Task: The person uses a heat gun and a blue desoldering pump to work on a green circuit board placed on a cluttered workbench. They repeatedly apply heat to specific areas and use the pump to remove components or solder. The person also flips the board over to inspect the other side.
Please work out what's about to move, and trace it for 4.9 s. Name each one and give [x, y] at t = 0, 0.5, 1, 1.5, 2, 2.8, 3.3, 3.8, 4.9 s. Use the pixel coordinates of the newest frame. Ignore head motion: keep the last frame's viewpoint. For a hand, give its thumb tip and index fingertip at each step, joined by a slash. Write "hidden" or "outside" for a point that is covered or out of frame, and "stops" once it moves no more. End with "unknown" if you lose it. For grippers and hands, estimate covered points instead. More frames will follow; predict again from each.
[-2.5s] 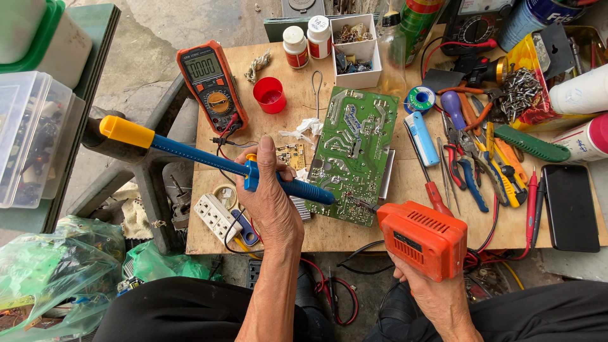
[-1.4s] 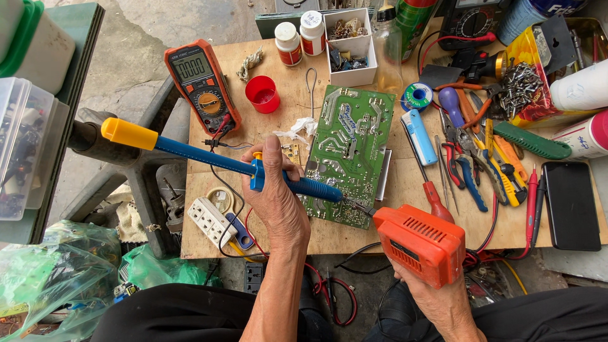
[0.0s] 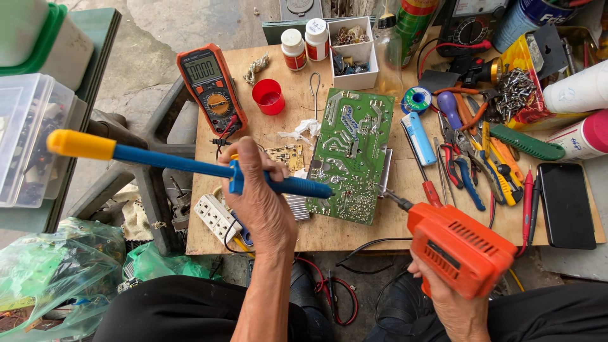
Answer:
blue and yellow desoldering pump: [204, 168] [358, 302] [385, 304] [361, 273] [349, 274] [334, 201] [198, 186] [194, 189] [198, 186]
orange soldering gun: [459, 249] [562, 236] [546, 241] [518, 243] [500, 247] [550, 250] [444, 250] [430, 241] [421, 235]
left hand: [248, 142]/[243, 154] [326, 298]/[344, 277] [377, 309]/[380, 286] [446, 313]/[430, 282] [431, 305]/[429, 285] [346, 218]/[324, 202] [253, 165]/[246, 170] [243, 164]/[239, 174] [240, 165]/[239, 171]
right hand: [417, 257]/[433, 224] [501, 237]/[509, 212] [489, 241]/[481, 236] [469, 241]/[452, 249] [458, 262]/[448, 244] [491, 245]/[495, 241] [409, 257]/[442, 194] [396, 248]/[434, 189] [389, 248]/[398, 215]

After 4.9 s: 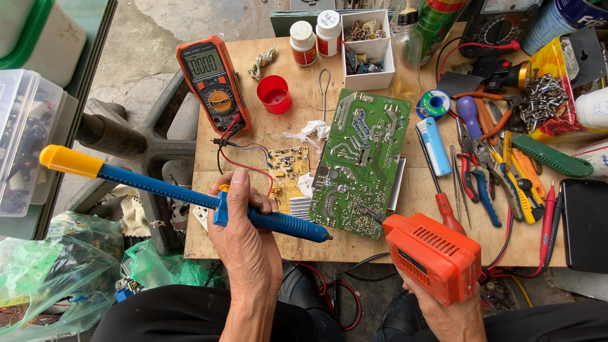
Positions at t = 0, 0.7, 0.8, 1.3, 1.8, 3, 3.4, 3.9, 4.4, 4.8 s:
blue and yellow desoldering pump: [193, 197] [196, 195] [196, 196] [220, 176] [225, 175] [237, 170] [243, 168] [169, 206] [163, 224] [190, 204]
orange soldering gun: [432, 255] [438, 254] [437, 255] [436, 254] [435, 255] [435, 258] [436, 259] [509, 279] [468, 269] [476, 270]
left hand: [239, 175]/[238, 180] [243, 173]/[243, 178] [243, 173]/[243, 179] [264, 153]/[263, 161] [271, 150]/[268, 158] [287, 150]/[284, 158] [297, 150]/[291, 164] [223, 177]/[225, 181] [222, 200]/[219, 201] [246, 183]/[236, 191]
right hand: [396, 266]/[408, 230] [400, 266]/[422, 223] [401, 266]/[432, 217] [400, 265]/[436, 207] [397, 265]/[413, 224] [398, 269]/[408, 235] [404, 270]/[439, 214] [454, 278]/[476, 249] [428, 285]/[421, 285] [442, 280]/[435, 268]

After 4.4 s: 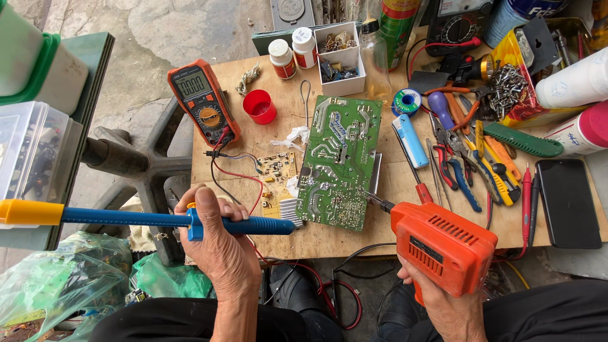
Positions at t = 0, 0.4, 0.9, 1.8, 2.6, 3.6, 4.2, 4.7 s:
blue and yellow desoldering pump: [157, 219] [181, 204] [237, 175] [238, 180] stops
orange soldering gun: [442, 247] [448, 249] [435, 235] [422, 201] [429, 208] stops
green circuit board: [340, 162] [340, 162] [340, 162] [338, 168] [338, 170] [329, 131] [376, 64] [392, 56]
left hand: [202, 192]/[203, 196] [226, 180]/[219, 188] [252, 181]/[230, 169] [314, 221]/[316, 217] [312, 221]/[317, 215] [294, 155]/[308, 135] [354, 88]/[343, 64] [369, 64]/[371, 51]
right hand: [406, 265]/[401, 267] [420, 261]/[411, 249] [425, 259]/[458, 229] [429, 232]/[446, 212] [358, 225]/[369, 207] [337, 155]/[343, 142] [379, 58]/[385, 89] [405, 45]/[403, 66]

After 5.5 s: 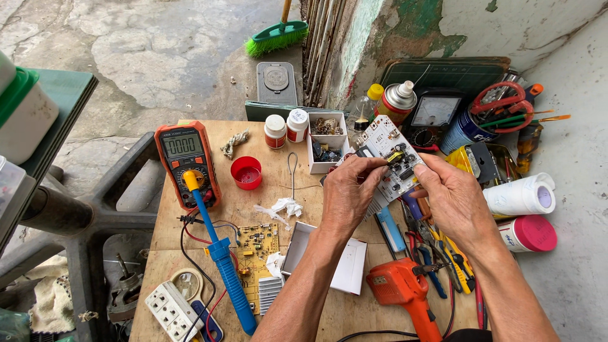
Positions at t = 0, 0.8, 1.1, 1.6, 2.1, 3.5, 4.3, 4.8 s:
green circuit board: [388, 160] [387, 166] [387, 166] [386, 168] [387, 168] [321, 247] [321, 276] [321, 278]
left hand: [385, 166]/[387, 159] [380, 165]/[383, 160] [381, 166]/[381, 162] [379, 170]/[375, 164] [375, 168]/[379, 162] [316, 267]/[313, 257] [273, 304]/[291, 296] [270, 308]/[291, 296]
right hand: [417, 165]/[406, 151] [418, 169]/[405, 158] [415, 169]/[403, 157] [411, 171]/[397, 159] [413, 172]/[399, 158] [344, 290]/[338, 267] outside/[322, 340] outside/[341, 336]

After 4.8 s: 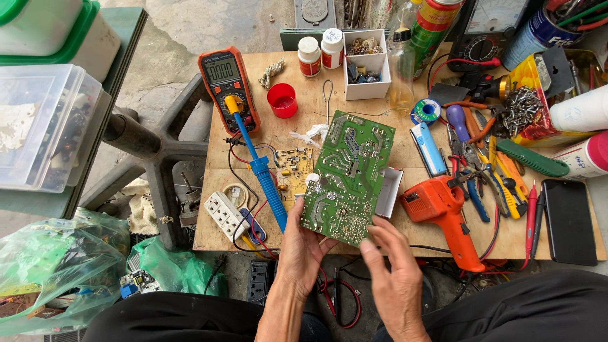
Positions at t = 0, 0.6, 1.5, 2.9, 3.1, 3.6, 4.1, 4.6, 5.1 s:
left hand: [301, 200]/[321, 196] [295, 213]/[324, 203] [341, 224]/[340, 215] stops
right hand: [362, 246]/[365, 229] [356, 245]/[351, 225] [363, 244]/[359, 234] [361, 226]/[361, 215] [361, 227]/[361, 215] [361, 227]/[361, 216] [359, 228]/[359, 218] stops

